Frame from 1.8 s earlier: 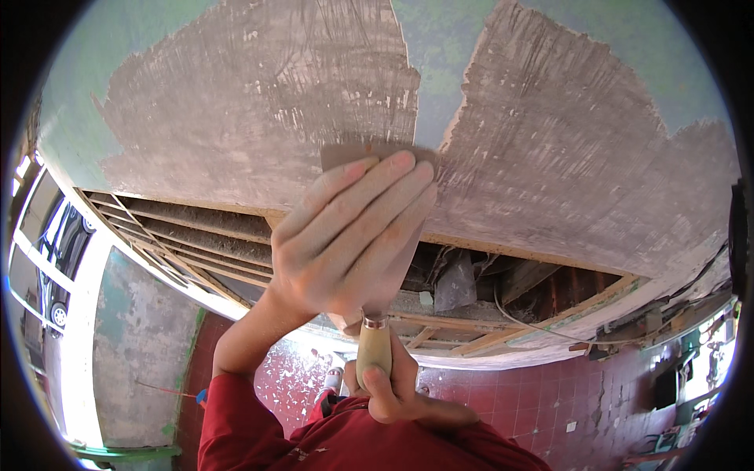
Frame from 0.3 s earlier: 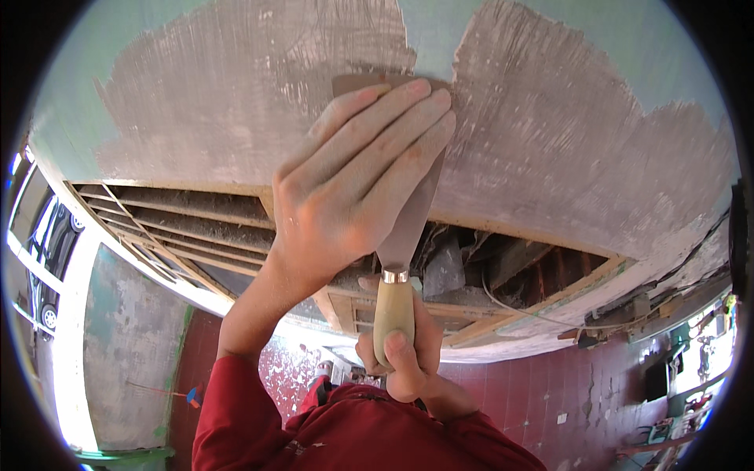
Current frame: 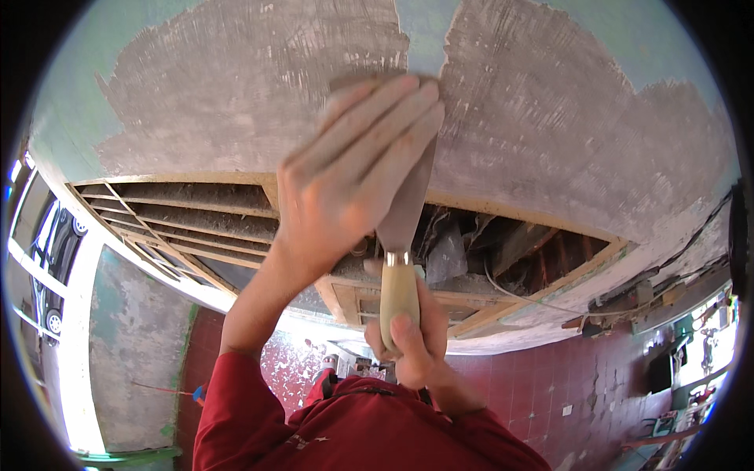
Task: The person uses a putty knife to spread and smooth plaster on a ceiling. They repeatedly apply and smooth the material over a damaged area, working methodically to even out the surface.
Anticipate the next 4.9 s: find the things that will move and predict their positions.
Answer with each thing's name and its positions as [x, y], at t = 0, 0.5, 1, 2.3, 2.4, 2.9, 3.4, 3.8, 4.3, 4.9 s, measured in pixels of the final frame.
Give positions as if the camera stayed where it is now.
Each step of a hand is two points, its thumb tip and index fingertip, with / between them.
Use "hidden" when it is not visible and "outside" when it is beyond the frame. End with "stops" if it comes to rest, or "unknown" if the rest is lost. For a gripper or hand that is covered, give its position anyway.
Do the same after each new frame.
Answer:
putty knife with pale wooden handle: [396, 217] [370, 234] [371, 241] [355, 247] [351, 240] [342, 233] [332, 234] [339, 227] [344, 216] [327, 229]
left hand: [404, 141]/[427, 113] [382, 160]/[409, 131] [382, 180]/[403, 152] [374, 184]/[391, 163] [377, 172]/[395, 149] [367, 173]/[389, 151] [357, 170]/[379, 151] [367, 161]/[388, 143] [377, 147]/[399, 129] [347, 166]/[370, 145]
right hand: [398, 310]/[375, 258] [357, 314]/[346, 266] [364, 311]/[353, 275] [344, 324]/[333, 280] [336, 322]/[324, 276] [312, 317]/[305, 271] [299, 318]/[292, 272] [308, 315]/[301, 264] [307, 310]/[303, 254] [297, 319]/[290, 270]

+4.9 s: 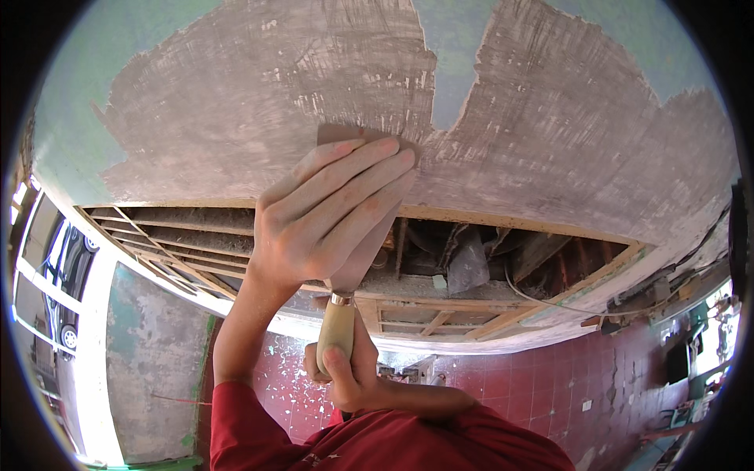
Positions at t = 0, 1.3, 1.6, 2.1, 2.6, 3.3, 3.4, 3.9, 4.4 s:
putty knife with pale wooden handle: [352, 259] [399, 247] [408, 253] [395, 268] [402, 254] [388, 258] [384, 256] [388, 266] [398, 249]
left hand: [369, 193]/[394, 170] [421, 174]/[450, 149] [424, 183]/[448, 155] [413, 200]/[430, 178] [420, 184]/[439, 165] [412, 182]/[430, 163] [411, 179]/[429, 159] [405, 197]/[421, 177] [422, 168]/[444, 143]
right hand: [325, 348]/[314, 297] [375, 342]/[367, 287] [391, 353]/[382, 295] [381, 358]/[379, 297] [389, 357]/[384, 291] [371, 360]/[365, 296] [365, 359]/[358, 291] [373, 355]/[370, 292] [382, 347]/[377, 280]

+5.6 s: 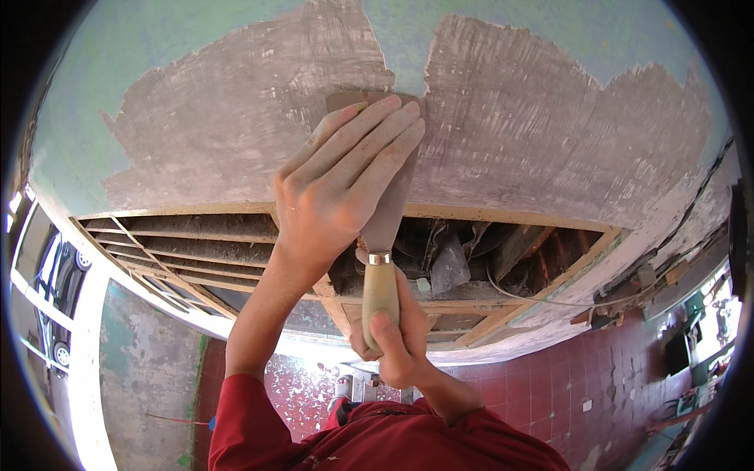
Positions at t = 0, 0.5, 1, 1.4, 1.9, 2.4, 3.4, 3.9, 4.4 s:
putty knife with pale wooden handle: [379, 224] [387, 233] [389, 213] [393, 209] [399, 213] [402, 169] [326, 335] [340, 342] [371, 245]
left hand: [389, 155]/[409, 128] [393, 162]/[414, 136] [391, 138]/[413, 109] [390, 127]/[412, 101] [397, 129]/[421, 105] [398, 85]/[427, 45] [324, 292]/[329, 283] [330, 311]/[331, 303] [381, 204]/[397, 175]
right hand: [372, 317]/[362, 257] [388, 314]/[379, 257] [388, 307]/[376, 246] [402, 302]/[380, 243] [407, 305]/[384, 242] [419, 272]/[384, 211] [338, 392]/[325, 375] [348, 371]/[340, 347] [387, 272]/[352, 241]

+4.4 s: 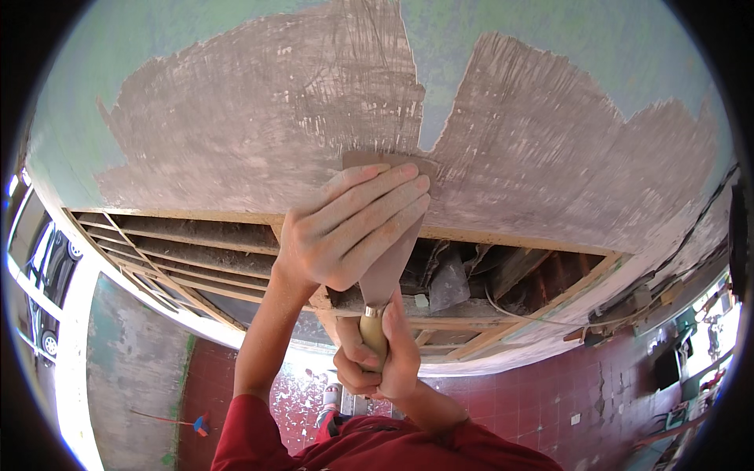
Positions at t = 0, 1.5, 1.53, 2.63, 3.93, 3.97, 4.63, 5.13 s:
putty knife with pale wooden handle: [381, 268] [367, 268] [365, 270] [379, 269] [380, 260] [380, 260] [389, 261] [396, 228]
left hand: [394, 225]/[414, 196] [393, 225]/[407, 199] [392, 225]/[406, 199] [397, 207]/[417, 186] [395, 187]/[419, 173] [395, 186]/[418, 173] [404, 193]/[424, 169] [412, 160]/[437, 131]
right hand: [396, 297]/[360, 262] [380, 297]/[331, 274] [379, 297]/[331, 274] [392, 296]/[344, 273] [395, 287]/[344, 267] [396, 286]/[344, 266] [409, 286]/[353, 265] [416, 262]/[359, 231]

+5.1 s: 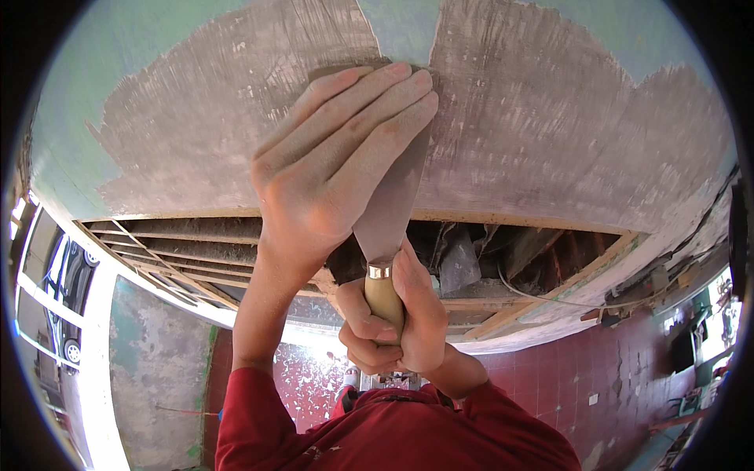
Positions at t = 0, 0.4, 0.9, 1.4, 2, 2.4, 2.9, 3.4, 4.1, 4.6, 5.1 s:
putty knife with pale wooden handle: [382, 215] [388, 214] [390, 219] [396, 172] [407, 267] [437, 322] [441, 258] [439, 242] [434, 244] [433, 236] [436, 242]
left hand: [395, 141]/[417, 109] [402, 133]/[425, 96] [397, 134]/[426, 93] [390, 91]/[433, 36] [333, 257]/[339, 229] [358, 384]/[353, 355] [448, 223]/[463, 234] [430, 170]/[472, 204] [422, 167]/[454, 222] [427, 152]/[464, 209] [426, 164]/[456, 197]
right hand: [405, 251]/[346, 220] [413, 245]/[354, 214] [420, 240]/[368, 200] [432, 210]/[372, 168] [430, 313]/[387, 281] [455, 347]/[440, 345] [424, 317]/[420, 283] [440, 292]/[417, 245] [426, 297]/[403, 253] [429, 286]/[402, 249] [429, 290]/[401, 256]

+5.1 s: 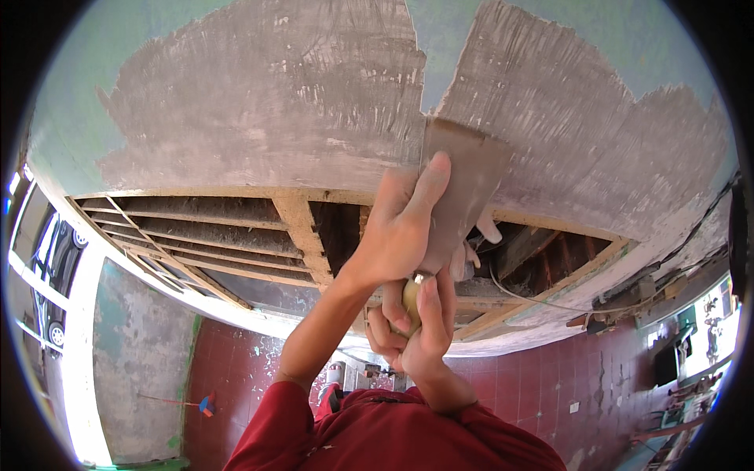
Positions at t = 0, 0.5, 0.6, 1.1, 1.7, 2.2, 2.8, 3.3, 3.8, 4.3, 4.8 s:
putty knife with pale wooden handle: [443, 231] [442, 226] [441, 229] [439, 221] [437, 242] [446, 229] [451, 219] [446, 231] [457, 212] [453, 216] [457, 211]
left hand: [438, 156]/[462, 191] [439, 150]/[459, 187] [438, 153]/[456, 187] [436, 147]/[457, 180] [436, 173]/[451, 189] [447, 163]/[476, 203] [458, 145]/[478, 186] [452, 150]/[469, 190] [458, 131]/[477, 175] [456, 132]/[468, 175] [463, 120]/[475, 165]
right hand: [434, 277]/[408, 243] [432, 270]/[403, 242] [432, 274]/[403, 248] [432, 269]/[403, 237] [436, 278]/[415, 236] [446, 275]/[419, 230] [443, 270]/[412, 232] [443, 268]/[408, 235] [454, 267]/[421, 227] [448, 264]/[412, 229] [453, 258]/[423, 215]

